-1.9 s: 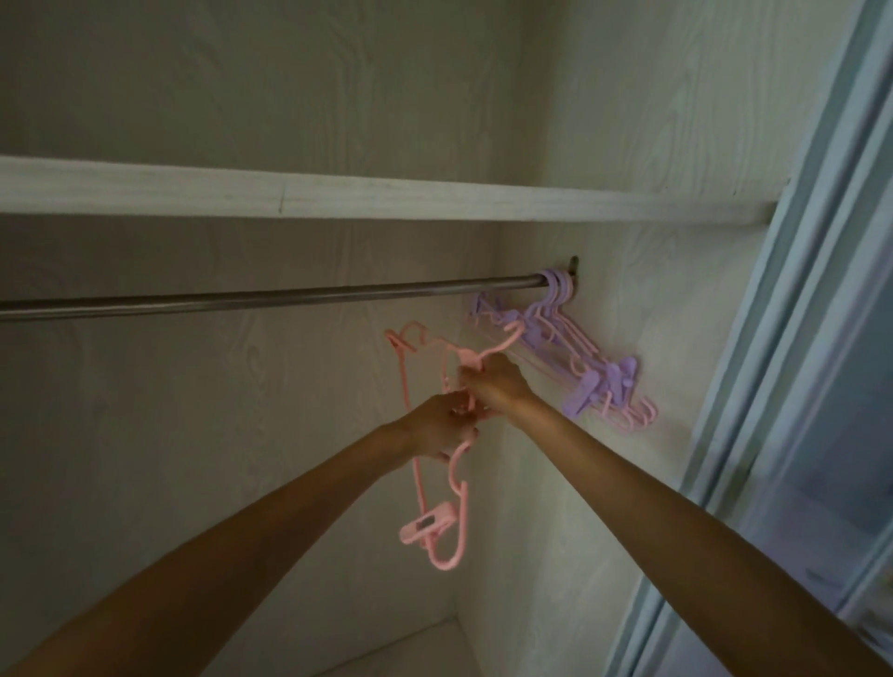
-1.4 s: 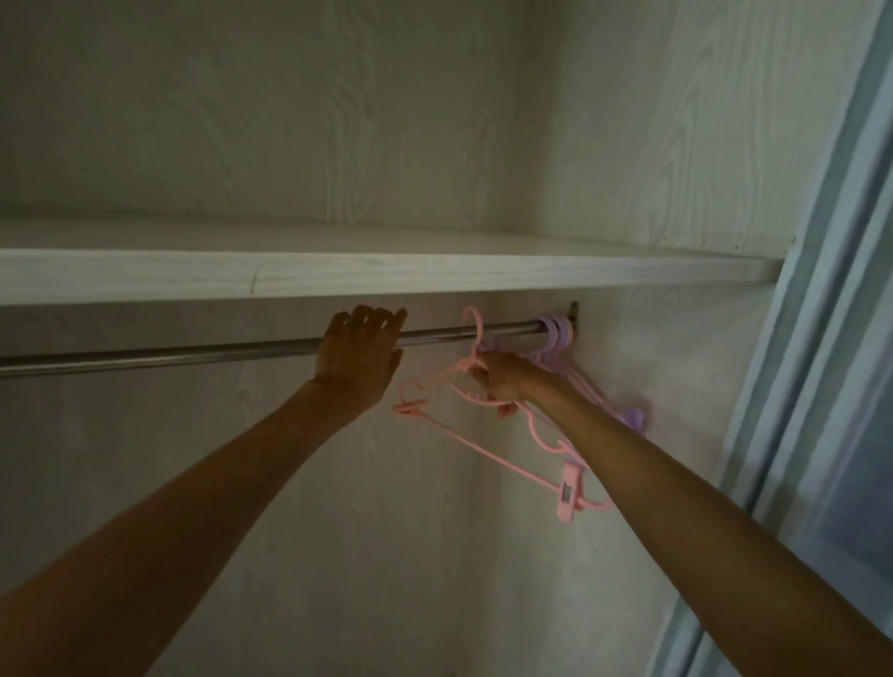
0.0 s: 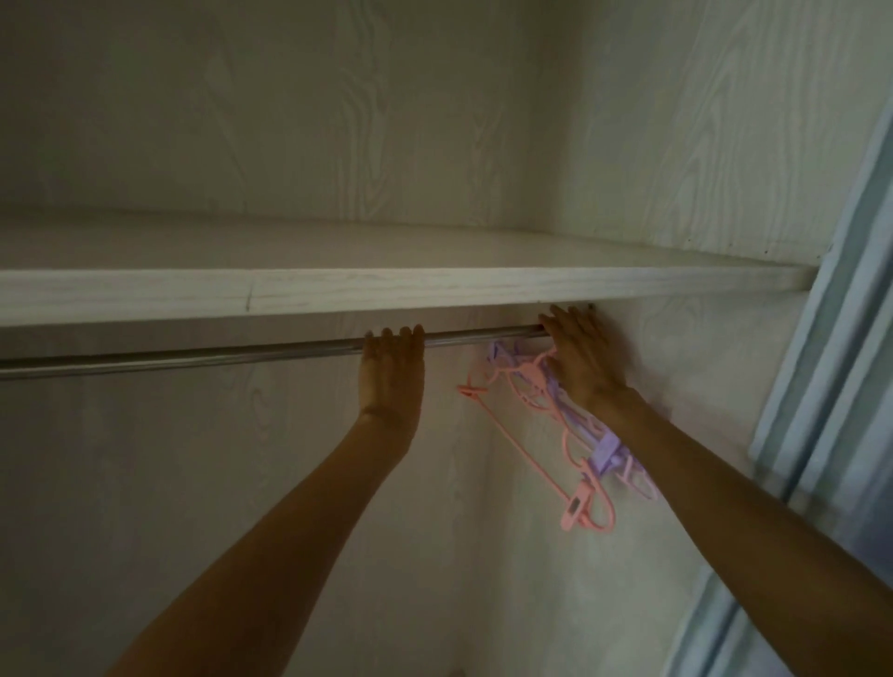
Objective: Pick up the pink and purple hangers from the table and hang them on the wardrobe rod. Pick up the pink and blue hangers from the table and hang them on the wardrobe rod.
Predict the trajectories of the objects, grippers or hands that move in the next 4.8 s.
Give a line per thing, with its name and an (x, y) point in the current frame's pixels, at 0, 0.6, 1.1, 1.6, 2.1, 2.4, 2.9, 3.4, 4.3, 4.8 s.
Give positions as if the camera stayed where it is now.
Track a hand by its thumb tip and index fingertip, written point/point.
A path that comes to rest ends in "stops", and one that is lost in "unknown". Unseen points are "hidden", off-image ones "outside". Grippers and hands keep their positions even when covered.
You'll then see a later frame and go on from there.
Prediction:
light pink plastic hanger: hidden hidden hidden hidden outside outside outside outside outside (541, 597)
left hand: (404, 374)/(412, 314) (537, 634)/(543, 593) outside outside outside outside outside outside outside outside
right hand: (550, 361)/(549, 322) outside/(651, 655) outside outside outside outside outside outside outside (556, 575)/(547, 555)

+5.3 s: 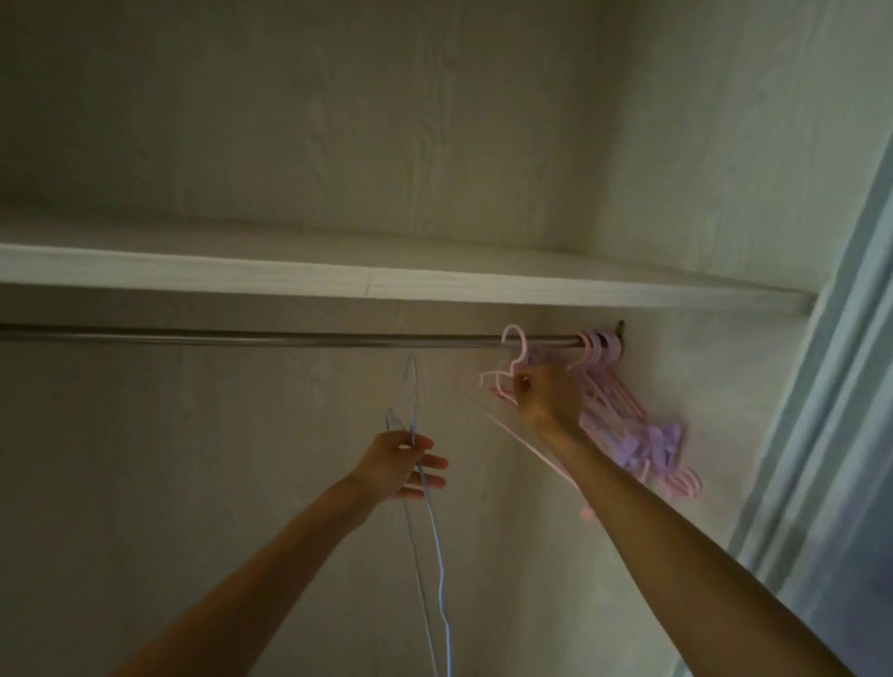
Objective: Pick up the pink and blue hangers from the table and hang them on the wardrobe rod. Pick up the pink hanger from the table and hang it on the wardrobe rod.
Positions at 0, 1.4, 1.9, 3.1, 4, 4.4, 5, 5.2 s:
light pink plastic hanger: (533, 419) (570, 427) (578, 421) (578, 421) (578, 421) (578, 421) hidden hidden
blue wire hanger: (421, 523) (440, 514) (511, 464) (525, 454) (562, 446) (562, 446) hidden hidden
left hand: (420, 448)/(432, 451) (458, 427)/(466, 430) (479, 405)/(485, 400) (434, 395)/(430, 319) (476, 425)/(473, 379) (619, 674)/(637, 666) outside outside
right hand: (519, 366)/(522, 376) (554, 371)/(550, 351) (494, 384)/(489, 402) (516, 390)/(512, 337) (589, 415)/(582, 403) outside outside outside

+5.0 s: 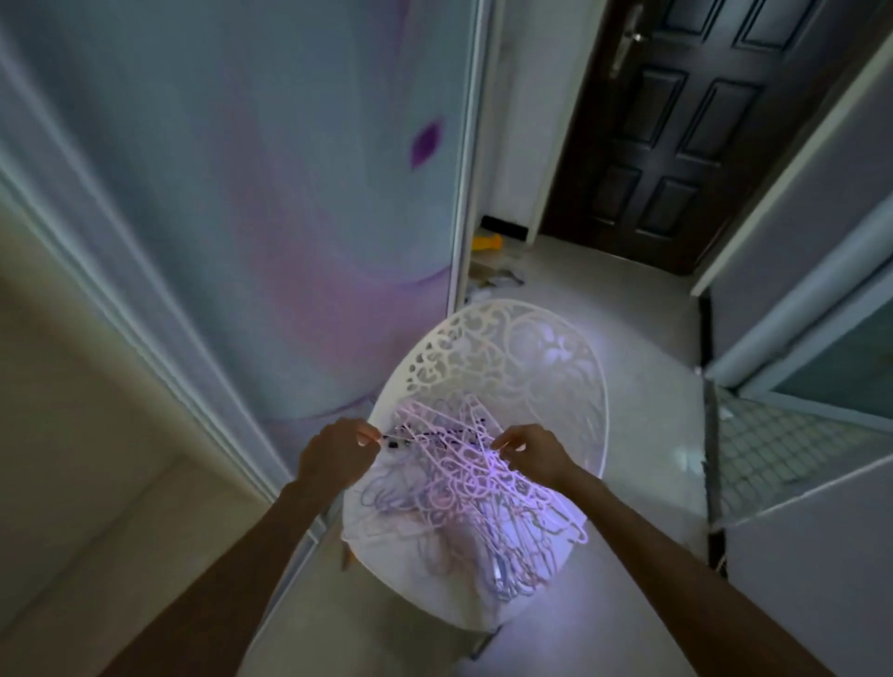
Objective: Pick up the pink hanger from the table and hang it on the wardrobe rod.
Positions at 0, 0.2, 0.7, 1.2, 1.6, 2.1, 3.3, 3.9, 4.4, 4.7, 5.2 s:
light pink plastic hanger: hidden hidden (514, 458) (540, 450) (539, 465) (516, 461) (534, 467) (578, 464) (577, 449) (580, 464) (573, 468)
pink plastic hanger: hidden hidden hidden hidden hidden (463, 437) (420, 490) (464, 441) (474, 481) (467, 485) (467, 485)
left hand: (375, 444)/(378, 436) (405, 472)/(415, 466) (431, 470)/(428, 472) (456, 450)/(444, 452) (467, 454)/(451, 452) (472, 445)/(469, 457) (412, 478)/(420, 480) (452, 438)/(460, 443) (449, 471)/(443, 488) (425, 436)/(427, 457) (493, 408)/(493, 405)
right hand: (504, 454)/(492, 455) (516, 463)/(504, 465) (488, 489)/(501, 456) (515, 473)/(520, 452) (511, 487)/(518, 465) (512, 484)/(518, 465) (540, 477)/(536, 459) (566, 451)/(562, 447) (567, 444)/(563, 451) (558, 439)/(551, 441) (561, 449)/(550, 445)

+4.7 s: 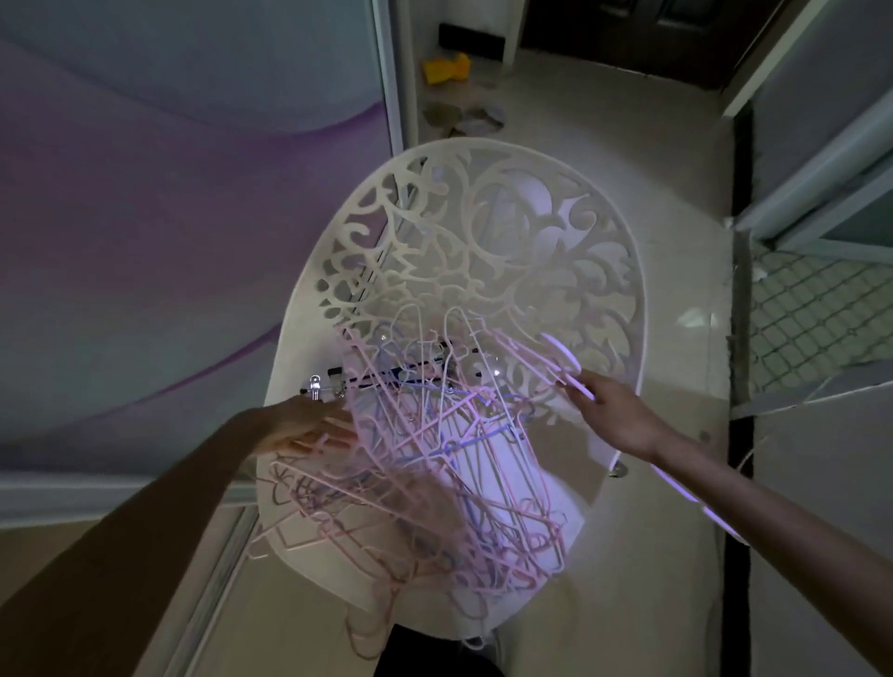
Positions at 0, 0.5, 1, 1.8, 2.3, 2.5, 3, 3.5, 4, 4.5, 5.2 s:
light pink plastic hanger: (600, 416) (588, 423) (573, 377) (582, 439) (458, 453) (430, 463) (488, 481) outside hidden hidden hidden
pink plastic hanger: (391, 510) (391, 510) (391, 510) (391, 510) (375, 533) (354, 539) outside hidden hidden hidden hidden
left hand: (349, 400)/(358, 429) (458, 334)/(459, 326) (475, 340)/(466, 322) (326, 419)/(327, 418) (340, 466)/(347, 489) (323, 474)/(338, 482) (248, 497)/(260, 517) unknown
right hand: (564, 384)/(553, 383) (569, 398)/(552, 389) (559, 363)/(545, 360) (577, 441)/(558, 438) (458, 470)/(447, 452) (433, 478)/(424, 455) (471, 440)/(447, 437) outside unknown

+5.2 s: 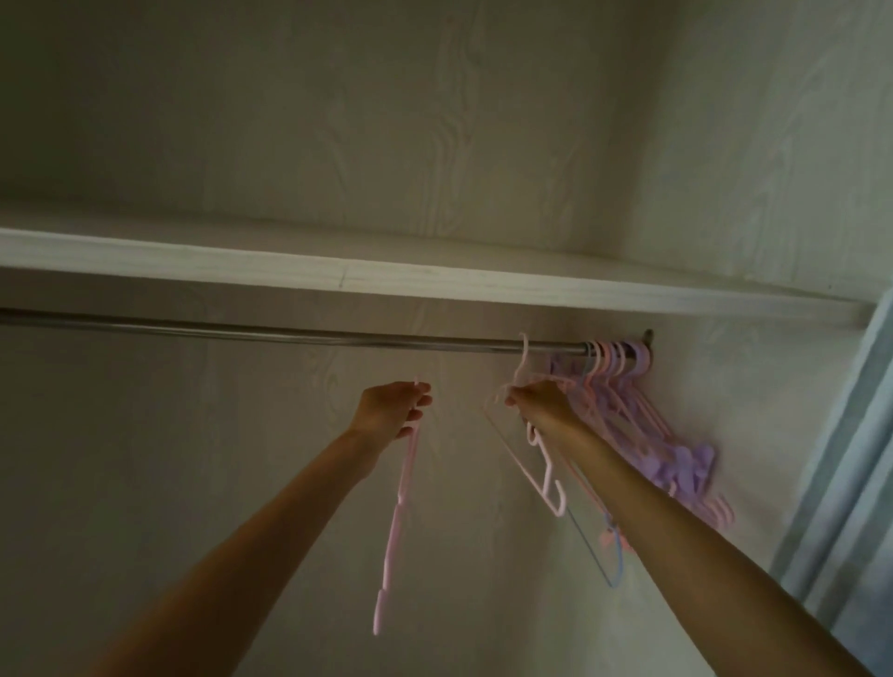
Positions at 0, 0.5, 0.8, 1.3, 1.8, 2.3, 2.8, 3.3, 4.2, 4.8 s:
light pink plastic hanger: (530, 436) (523, 439) (576, 433) (584, 426) (584, 426) (584, 426) (584, 426) (584, 426) hidden hidden
pink plastic hanger: (398, 510) (390, 490) (391, 493) (472, 515) (536, 454) (517, 443) (523, 440) (584, 435) stops
left hand: (424, 384)/(426, 387) (420, 377)/(422, 382) (426, 383)/(430, 388) (474, 402)/(463, 401) (461, 332)/(461, 323) (417, 375)/(427, 339) (422, 370)/(427, 319) (434, 375)/(434, 322) outside outside
right hand: (508, 392)/(507, 410) (518, 373)/(521, 339) (582, 382)/(586, 349) (452, 450)/(479, 486) (518, 403)/(516, 412) (504, 395)/(516, 393) (519, 370)/(529, 333) (576, 384)/(588, 350) outside outside

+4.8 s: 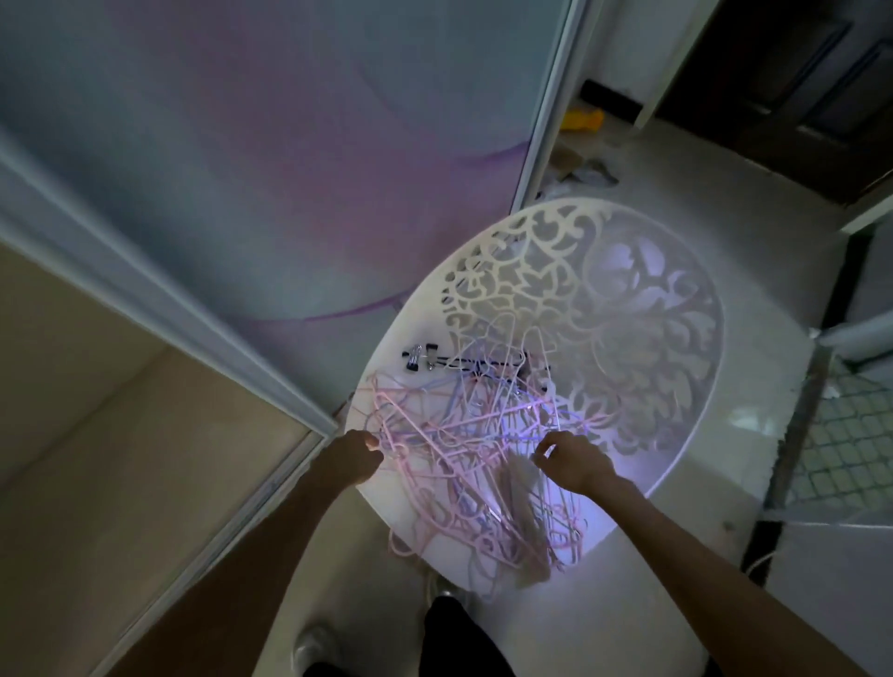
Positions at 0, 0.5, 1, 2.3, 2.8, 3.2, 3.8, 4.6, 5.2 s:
light pink plastic hanger: (446, 468) (465, 465) (488, 446) (378, 509) outside outside outside outside hidden
pink wire hanger: hidden hidden (417, 465) (277, 577) outside hidden hidden hidden hidden
left hand: (377, 452)/(373, 442) (412, 463)/(402, 459) (364, 484)/(361, 478) (223, 558)/(211, 589) outside unknown
right hand: (531, 456)/(537, 458) (483, 475)/(482, 449) (503, 450)/(488, 447) (274, 515)/(362, 436) outside unknown

